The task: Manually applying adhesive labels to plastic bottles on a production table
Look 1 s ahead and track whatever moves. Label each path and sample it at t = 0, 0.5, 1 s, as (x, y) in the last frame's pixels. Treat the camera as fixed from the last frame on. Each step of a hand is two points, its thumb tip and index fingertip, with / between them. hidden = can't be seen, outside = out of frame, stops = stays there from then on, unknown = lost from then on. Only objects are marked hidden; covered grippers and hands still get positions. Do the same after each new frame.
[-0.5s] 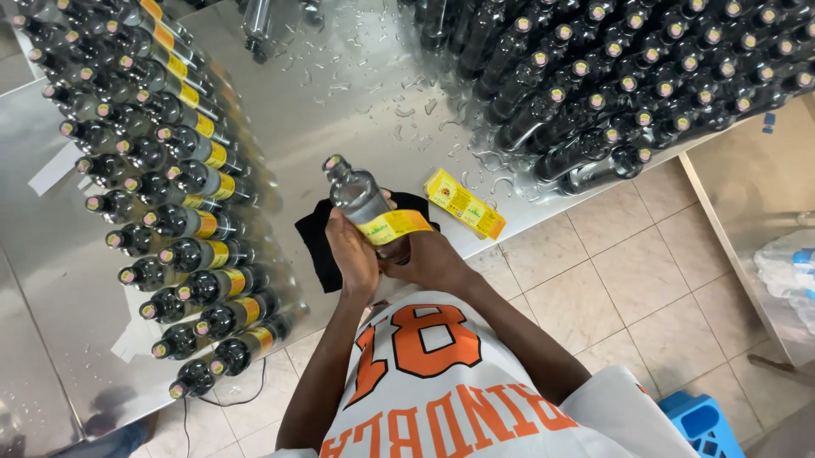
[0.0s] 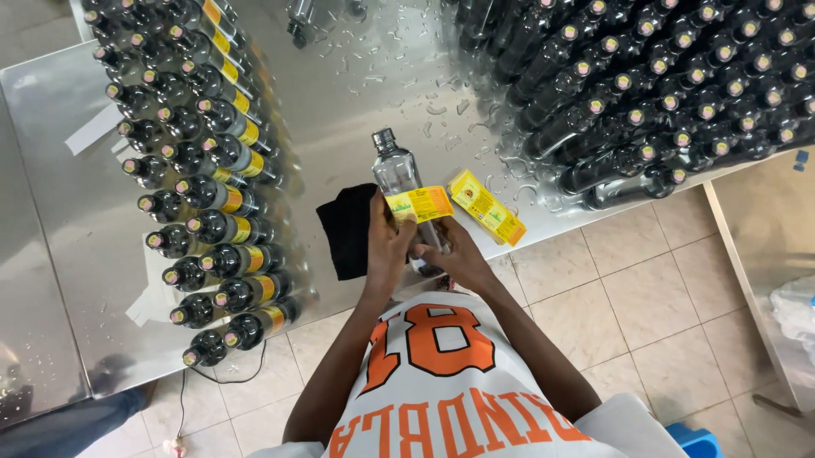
right hand: (410, 252)/(422, 214) (411, 251)/(434, 219) (419, 249)/(449, 213)

